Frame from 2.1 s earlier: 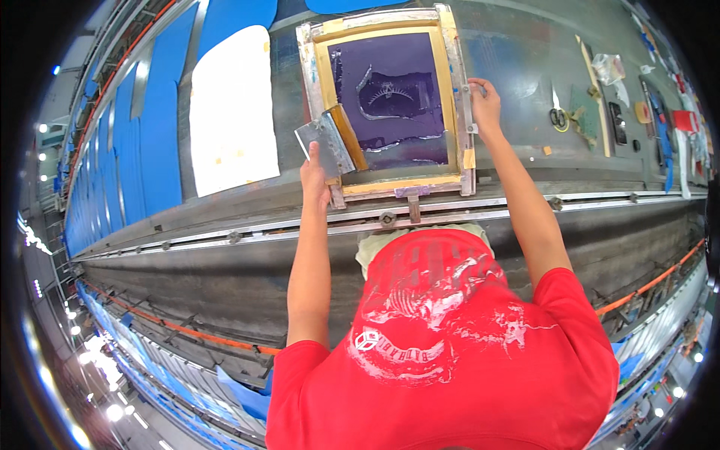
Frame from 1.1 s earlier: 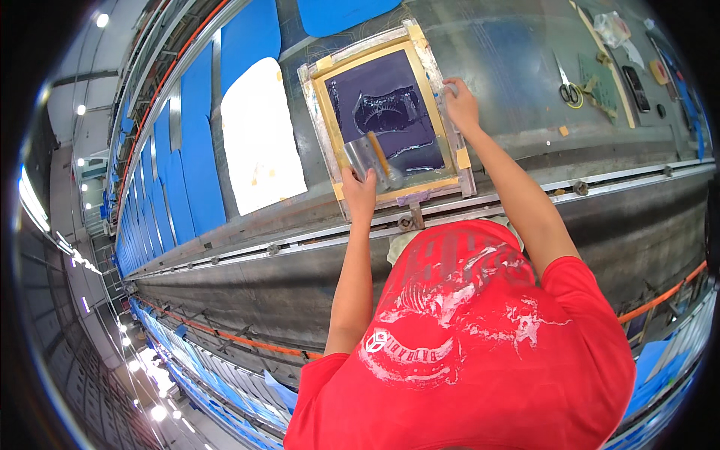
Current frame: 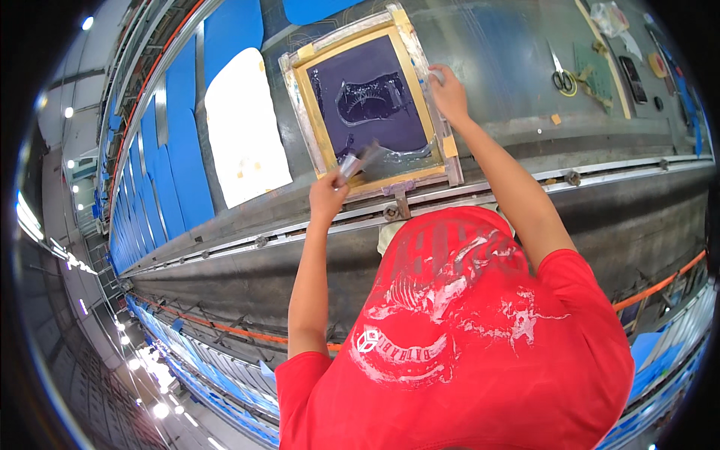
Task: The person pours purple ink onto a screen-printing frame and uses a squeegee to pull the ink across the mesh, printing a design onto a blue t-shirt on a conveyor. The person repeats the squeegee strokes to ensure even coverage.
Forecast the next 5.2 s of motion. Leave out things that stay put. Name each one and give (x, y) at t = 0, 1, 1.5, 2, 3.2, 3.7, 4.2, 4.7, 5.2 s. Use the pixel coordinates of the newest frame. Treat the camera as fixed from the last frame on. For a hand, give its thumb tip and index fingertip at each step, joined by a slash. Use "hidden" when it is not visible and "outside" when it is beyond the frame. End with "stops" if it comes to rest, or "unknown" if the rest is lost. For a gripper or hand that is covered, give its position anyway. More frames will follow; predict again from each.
metal-handled squeegee with amber blade: (356, 165) (327, 147) (343, 153) (392, 148) (372, 174) (338, 72) (352, 143) (332, 151) (408, 137)
left hand: (346, 185)/(345, 179) (336, 162)/(331, 167) (346, 166)/(340, 165) (382, 170)/(383, 151) (358, 189)/(368, 172) (324, 83)/(331, 68) (335, 156)/(340, 143) (339, 162)/(331, 163) (412, 151)/(401, 151)

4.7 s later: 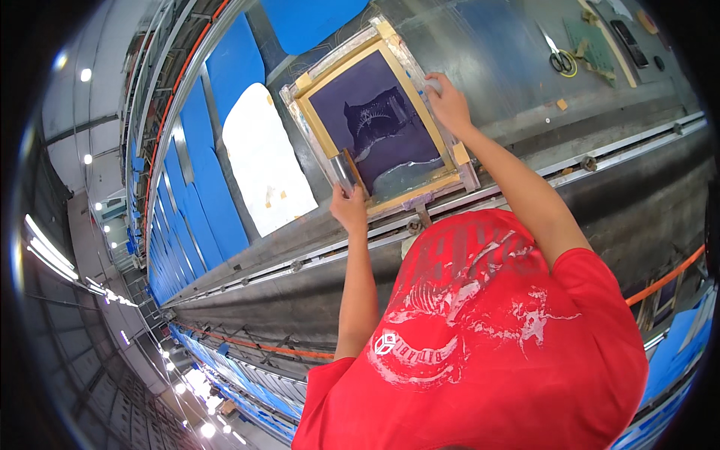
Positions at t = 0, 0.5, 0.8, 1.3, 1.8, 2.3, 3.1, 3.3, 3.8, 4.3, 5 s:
wooden screen-printing frame with purple mesh: (377, 124) (377, 123) (379, 122) (380, 124) (380, 122) (383, 125) (386, 125) (393, 128) stops
metal-handled squeegee with amber blade: (349, 174) (418, 150) (351, 176) (410, 143) (344, 182) (417, 155) (378, 163) (400, 163) (362, 99) (392, 154) (385, 134)
left hand: (357, 184)/(349, 186) (424, 163)/(414, 165) (365, 189)/(356, 191) (422, 157)/(407, 159) (360, 192)/(347, 193) (409, 175)/(408, 159) (370, 181)/(363, 171) (389, 173)/(386, 159) (355, 115)/(354, 98) (382, 164)/(383, 148) (374, 144)/(372, 132)
right hand: (428, 89)/(428, 80) (428, 88)/(428, 78) (428, 88)/(429, 78) (430, 89)/(430, 77) (430, 89)/(430, 77) (429, 84)/(432, 75) (434, 80)/(432, 77) (437, 82)/(435, 78) (372, 96)/(364, 79) (414, 151)/(402, 140) (403, 131)/(393, 120)

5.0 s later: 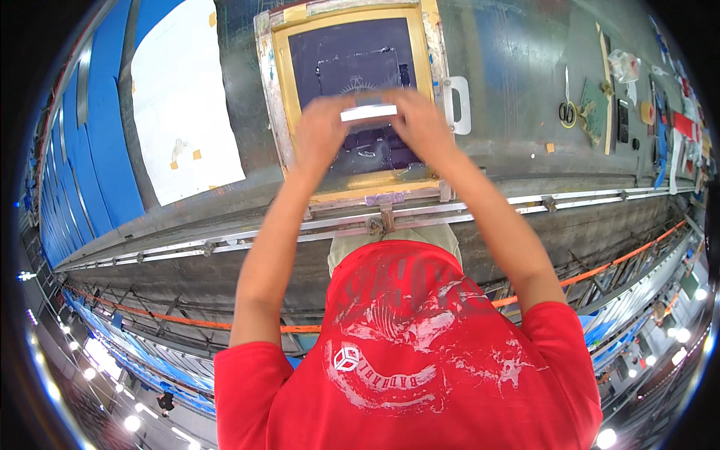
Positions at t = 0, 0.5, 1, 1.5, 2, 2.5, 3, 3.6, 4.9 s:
wooden screen-printing frame with purple mesh: (358, 97) (358, 97) (362, 94) (359, 86) (284, 75) (258, 83) (211, 116) (227, 118) (223, 118)
metal-handled squeegee with amber blade: (369, 109) (370, 137) (360, 57) (355, 163) (219, 167) (199, 170) (151, 187) (205, 196) (198, 158)
left hand: (348, 116)/(352, 102) (352, 144)/(356, 129) (342, 69)/(345, 54) (338, 180)/(347, 158) (227, 184)/(221, 172) (209, 186)/(201, 176) (156, 197)/(151, 188) (201, 201)/(205, 190) (190, 158)/(196, 153)
right hand: (394, 114)/(389, 98) (394, 146)/(390, 128) (453, 76)/(451, 69) (454, 63)/(448, 59) (319, 44)/(315, 40) (308, 66)/(306, 57) (244, 107)/(245, 102) (260, 103)/(261, 97) (256, 107)/(258, 102)

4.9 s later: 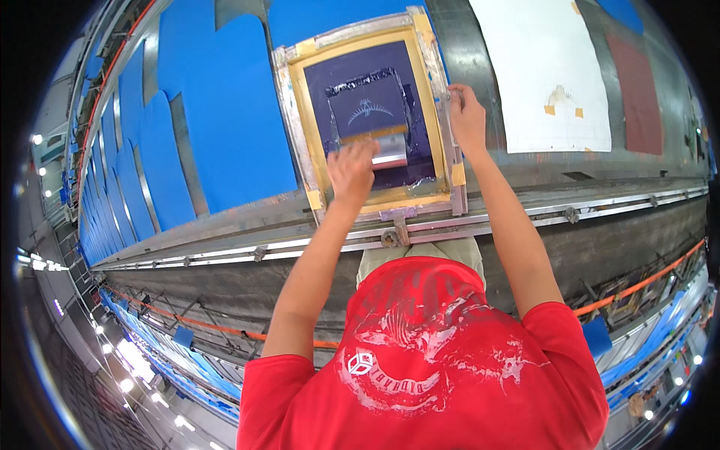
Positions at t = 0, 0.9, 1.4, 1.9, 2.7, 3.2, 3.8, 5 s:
wooden screen-printing frame with purple mesh: (370, 117) (361, 122) (252, 155) (256, 157) (257, 156) (257, 152) (258, 153) (194, 180)
metal-handled squeegee with amber blade: (376, 150) (378, 171) (269, 196) (266, 219) (262, 186) (260, 182) (264, 182) (210, 209)
left hand: (363, 149)/(374, 143) (367, 183)/(377, 165) (263, 213)/(266, 194) (260, 234)/(264, 218) (253, 189)/(258, 179) (250, 185)/(259, 175) (254, 186)/(262, 176) (213, 222)/(208, 208)
right hand: (455, 94)/(452, 90) (446, 79)/(443, 75) (310, 120)/(311, 115) (313, 121)/(312, 115) (316, 122)/(316, 117) (317, 120)/(318, 117) (318, 121)/(318, 117) (222, 147)/(224, 142)

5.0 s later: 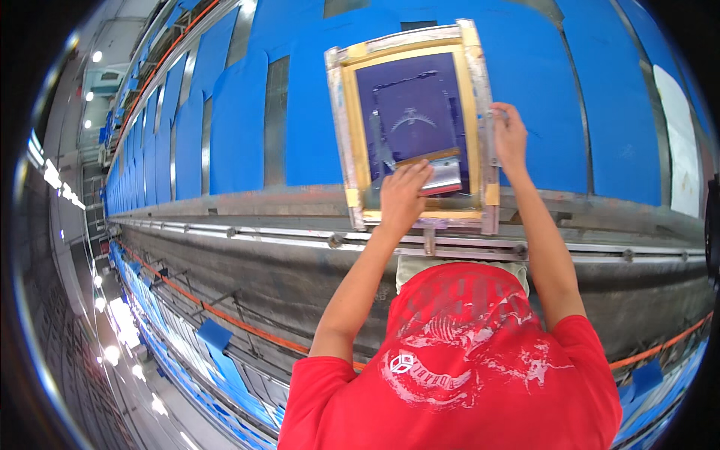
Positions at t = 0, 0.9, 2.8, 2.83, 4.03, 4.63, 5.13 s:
wooden screen-printing frame with purple mesh: (413, 128) (356, 143) (332, 139) (320, 139) (249, 162) stops
metal-handled squeegee with amber blade: (430, 173) (348, 125) (339, 179) (328, 179) (246, 136) stops
left hand: (421, 192)/(432, 170) (334, 133)/(344, 124) (332, 192)/(337, 175) (324, 191)/(328, 176) (235, 144)/(242, 135) stops
right hand: (498, 110)/(495, 107) (427, 124)/(427, 123) (397, 109)/(397, 106) (383, 110)/(384, 107) (283, 143)/(287, 141) stops

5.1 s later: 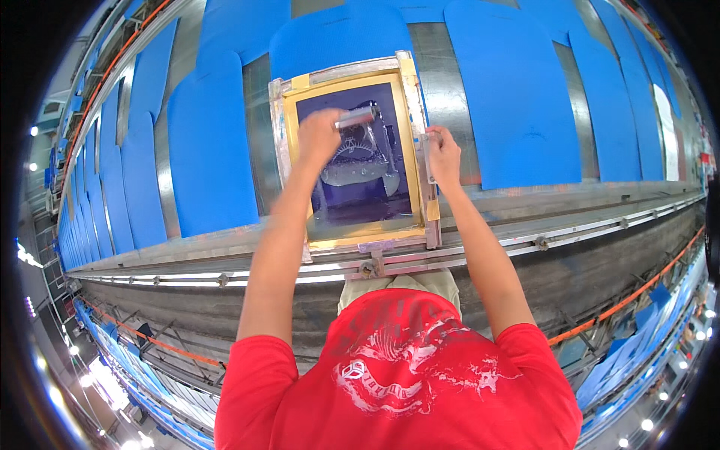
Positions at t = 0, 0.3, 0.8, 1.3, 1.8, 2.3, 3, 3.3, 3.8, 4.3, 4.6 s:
wooden screen-printing frame with purple mesh: (354, 155) (357, 156) (305, 161) (214, 191) (224, 190) (224, 189) (225, 189) (228, 190) (201, 191) (154, 216) (159, 215)
metal-handled squeegee with amber blade: (350, 119) (363, 149) (319, 205) (222, 228) (214, 177) (221, 204) (216, 179) (228, 176) (200, 229) (157, 242) (162, 254)
left hand: (334, 128)/(347, 118) (344, 156)/(356, 145) (313, 215)/(315, 202) (223, 242)/(221, 228) (203, 186)/(210, 176) (212, 205)/(219, 197) (206, 184)/(212, 176) (215, 186)/(223, 176) (200, 237)/(197, 226) (159, 252)/(156, 241) (160, 258)/(161, 251)
right hand: (432, 133)/(430, 131) (435, 132)/(432, 129) (381, 123)/(378, 120) (264, 166)/(263, 162) (271, 163)/(272, 161) (272, 164)/(272, 161) (272, 162)/(272, 160) (276, 162)/(276, 159) (227, 161)/(229, 158) (171, 197)/(173, 194) (176, 196)/(178, 193)

